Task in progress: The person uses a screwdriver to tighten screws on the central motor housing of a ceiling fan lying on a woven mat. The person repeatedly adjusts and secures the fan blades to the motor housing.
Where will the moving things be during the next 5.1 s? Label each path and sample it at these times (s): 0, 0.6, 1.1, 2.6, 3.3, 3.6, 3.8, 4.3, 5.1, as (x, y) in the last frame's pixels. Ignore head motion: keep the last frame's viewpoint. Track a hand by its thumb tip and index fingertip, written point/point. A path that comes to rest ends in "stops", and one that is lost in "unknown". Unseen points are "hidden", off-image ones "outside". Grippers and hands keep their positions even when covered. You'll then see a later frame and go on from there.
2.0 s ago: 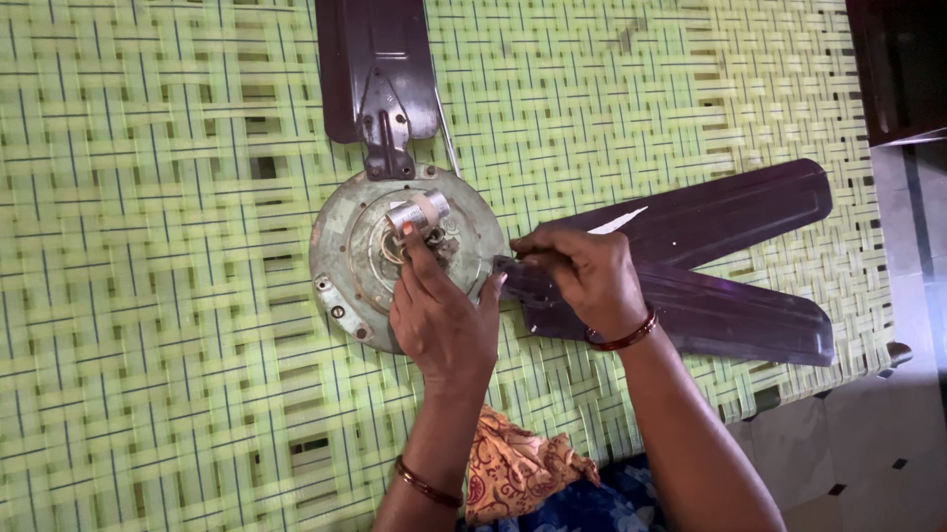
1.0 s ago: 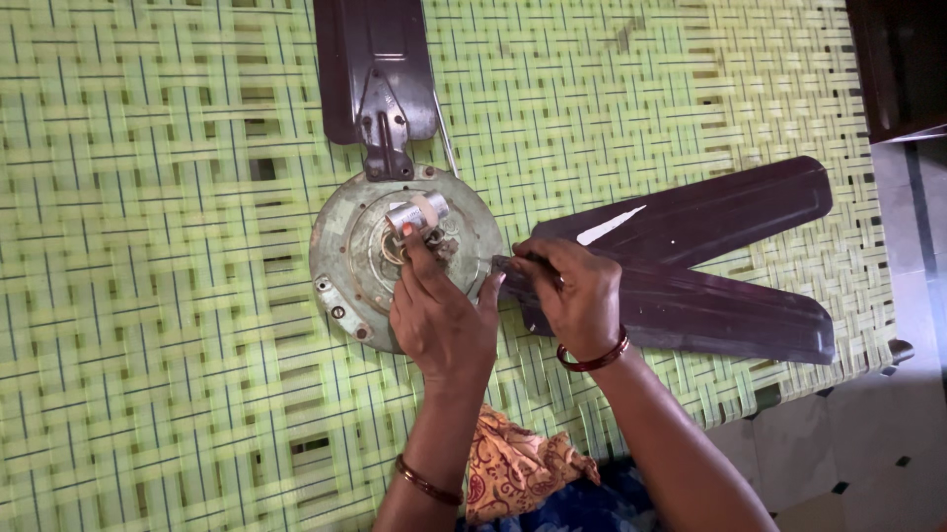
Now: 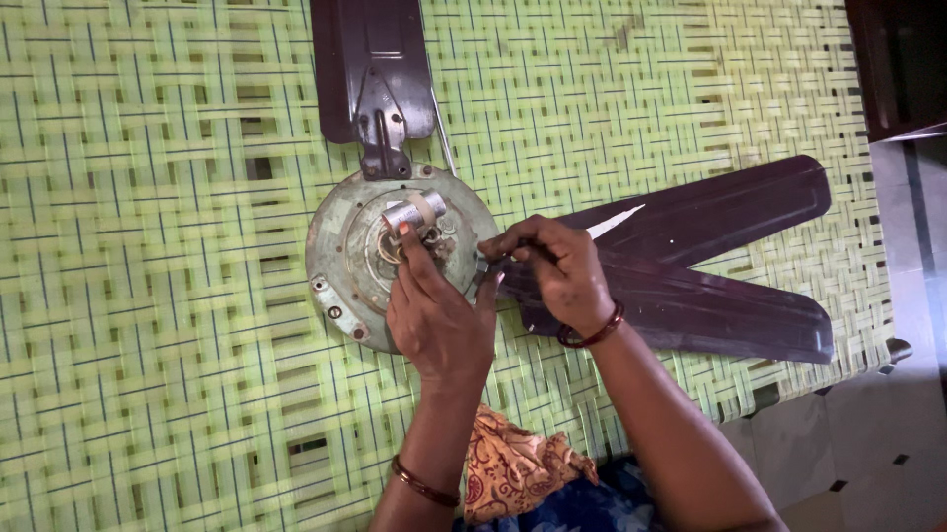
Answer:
ceiling fan motor with two attached blades: (405, 259) (406, 259) (406, 260) (410, 264) (409, 262) (407, 261) (407, 262) (411, 267) (421, 269)
left hand: (494, 280)/(399, 230) (488, 282)/(399, 229) (482, 273)/(399, 231) (463, 263)/(406, 233) (463, 261)/(406, 230) (461, 260)/(404, 230) (461, 261)/(406, 233) (455, 265)/(402, 209) (366, 258)/(318, 253)
right hand: (530, 254)/(503, 246) (535, 264)/(509, 254) (524, 272)/(497, 262) (531, 249)/(515, 248) (525, 256)/(507, 249) (538, 261)/(511, 245) (529, 245)/(518, 244) (511, 336)/(533, 255) (534, 315)/(534, 247)

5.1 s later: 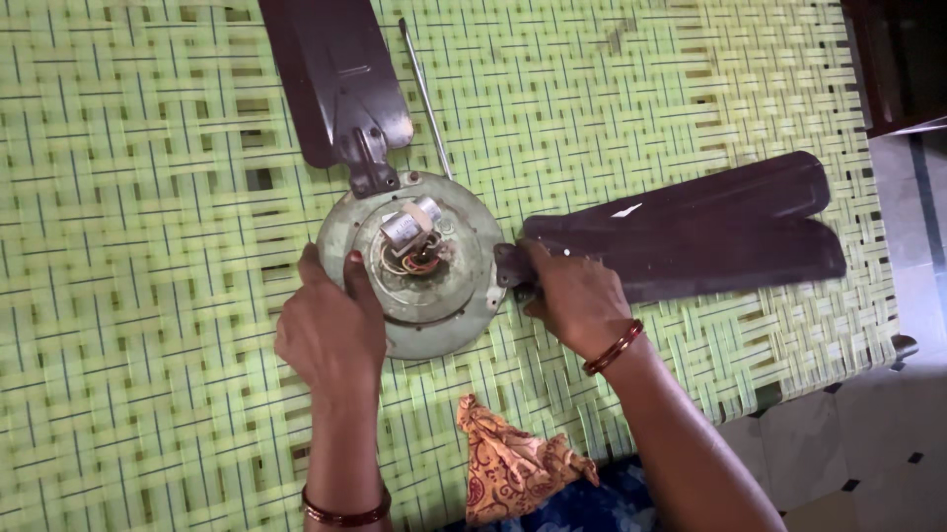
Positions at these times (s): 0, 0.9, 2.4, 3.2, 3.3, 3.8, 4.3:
ceiling fan motor with two attached blades: (411, 266) (465, 300) (440, 253) (423, 238) (422, 234) (423, 237) (417, 243)
small black-handled screwdriver: hidden hidden hidden (479, 119) (491, 133) (507, 166) (459, 221)
left hand: (353, 255)/(305, 251) (426, 332)/(370, 370) (444, 251)/(435, 218) (430, 238)/(412, 218) (432, 239)/(414, 215) (432, 242)/(412, 214) (427, 237)/(397, 200)
right hand: (528, 310)/(527, 240) (559, 249)/(547, 231) (495, 141)/(519, 148) (458, 126)/(478, 128) (469, 134)/(480, 132) (492, 160)/(490, 155) (436, 218)/(431, 199)

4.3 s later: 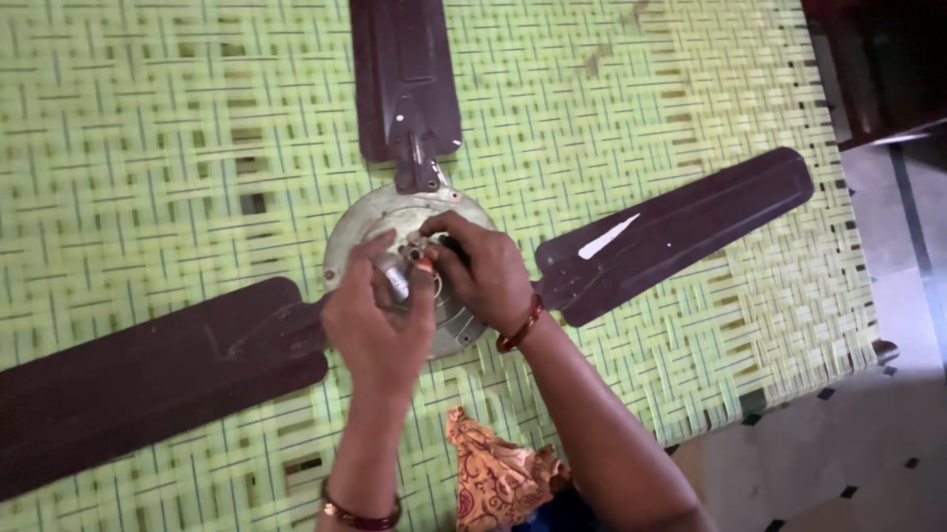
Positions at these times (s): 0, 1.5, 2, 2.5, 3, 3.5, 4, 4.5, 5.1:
ceiling fan motor with two attached blades: (413, 270) (396, 276) (392, 260) (410, 269) (424, 278) (418, 283) stops
small black-handled screwdriver: (453, 248) (434, 248) (443, 227) (513, 239) (519, 264) (488, 276) (461, 297) (458, 291) (450, 289)
left hand: (422, 264)/(392, 231) (463, 303)/(426, 261) (475, 310)/(436, 262) (405, 313)/(362, 265) (424, 309)/(368, 247) (420, 311)/(370, 243) (427, 309)/(397, 253) (418, 311)/(406, 262) (416, 312)/(409, 263)
right hand: (431, 246)/(425, 228) (410, 259)/(405, 236) (440, 255)/(424, 231) (482, 239)/(491, 231) (501, 266)/(502, 254) (478, 280)/(475, 270) (459, 309)/(454, 296) (442, 294)/(444, 282) (431, 288)/(434, 278)

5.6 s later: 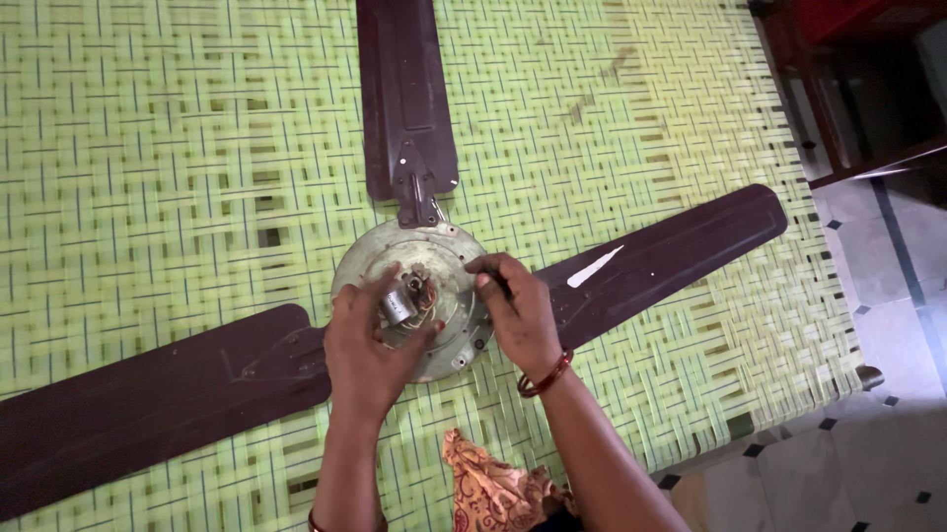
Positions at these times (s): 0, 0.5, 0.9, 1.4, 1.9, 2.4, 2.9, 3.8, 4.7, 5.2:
small black-handled screwdriver: (496, 281) (461, 294) (496, 279) (486, 282) (490, 296) (488, 295) (489, 295) (486, 291) (485, 301) (480, 298)
left hand: (434, 329)/(395, 271) (424, 329)/(401, 273) (421, 317)/(403, 277) (426, 307)/(404, 283) stops
right hand: (486, 280)/(474, 272) (450, 293)/(433, 267) (488, 283)/(483, 248) (490, 291)/(490, 268) (493, 302)/(496, 290) (494, 302)/(495, 294) (495, 300)/(497, 295) (496, 288)/(497, 304) (490, 310)/(492, 300) (484, 305)/(481, 304)

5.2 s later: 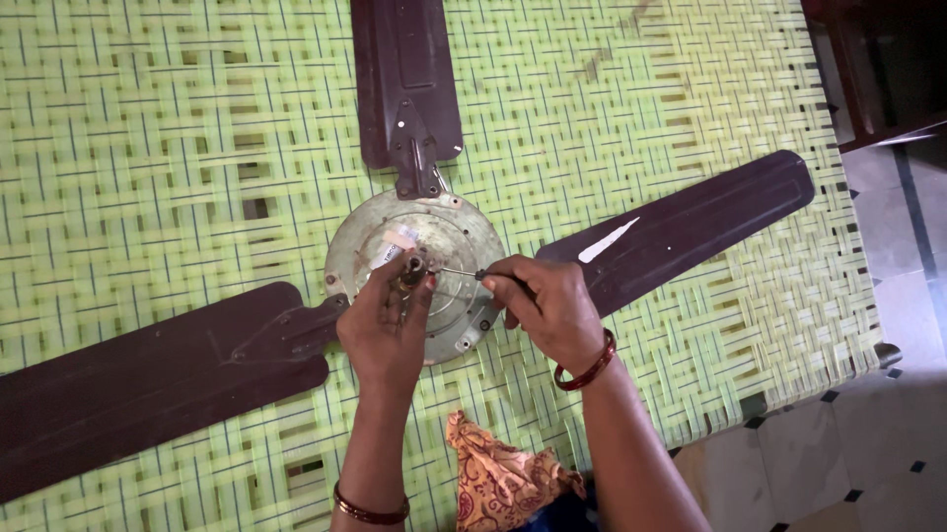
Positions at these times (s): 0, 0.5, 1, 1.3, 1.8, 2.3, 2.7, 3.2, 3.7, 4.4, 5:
small black-handled screwdriver: (485, 275) (486, 272) (491, 276) (486, 281) (483, 274) (489, 268) (486, 273) (482, 271) (491, 268) (519, 277) (483, 285)
left hand: (428, 283)/(408, 256) (429, 283)/(409, 255) (403, 273)/(341, 249) (391, 274)/(369, 252) (391, 279)/(372, 268) (393, 280)/(370, 267) (395, 278)/(372, 266) (395, 280)/(372, 267) (396, 279)/(373, 265) (376, 289)/(361, 281) (425, 304)/(382, 261)
right hand: (490, 282)/(486, 281) (488, 275)/(488, 277) (495, 282)/(492, 284) (491, 288)/(490, 290) (480, 280)/(482, 273) (489, 268)/(489, 269) (486, 276)/(485, 271) (483, 259)/(488, 279) (488, 266)/(489, 272) (486, 272)/(488, 277) (481, 278)/(469, 272)

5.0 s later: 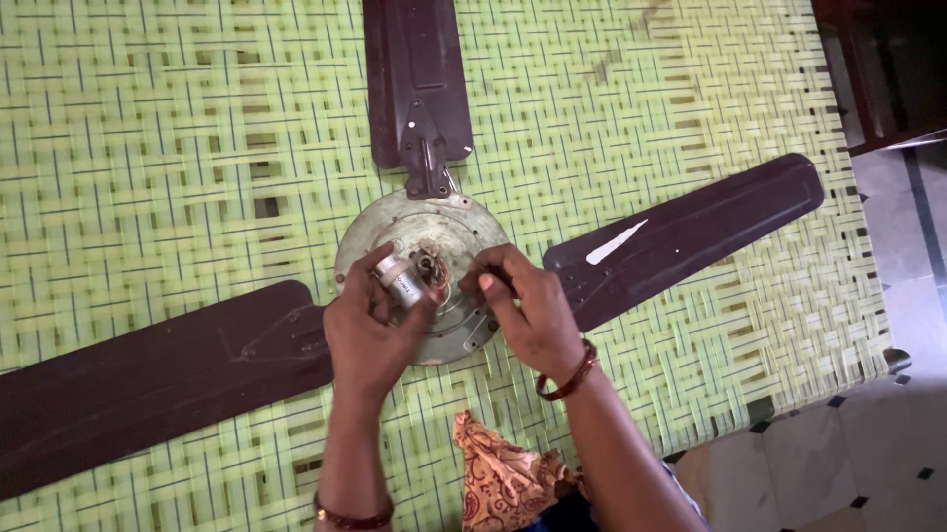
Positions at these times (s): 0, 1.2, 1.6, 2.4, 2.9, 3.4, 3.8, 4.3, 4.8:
ceiling fan motor with two attached blades: (423, 276) (433, 274) (432, 274) (435, 273) (432, 273) (427, 272) (424, 268) (424, 265) (429, 242)
small black-handled screwdriver: (488, 281) (470, 305) (475, 307) (480, 313) (513, 298) (592, 237) hidden hidden hidden
left hand: (429, 299)/(387, 255) (443, 302)/(391, 268) (448, 302)/(394, 265) (446, 307)/(394, 268) (445, 301)/(392, 262) (451, 311)/(393, 257) (439, 345)/(395, 234) (445, 325)/(396, 239) (458, 295)/(405, 246)
right hand: (487, 274)/(475, 268) (455, 298)/(458, 284) (461, 303)/(466, 300) (461, 299)/(473, 310) (488, 301)/(495, 296) (632, 206)/(610, 217) (619, 226)/(617, 217) (612, 309)/(604, 210) (622, 314)/(601, 221)

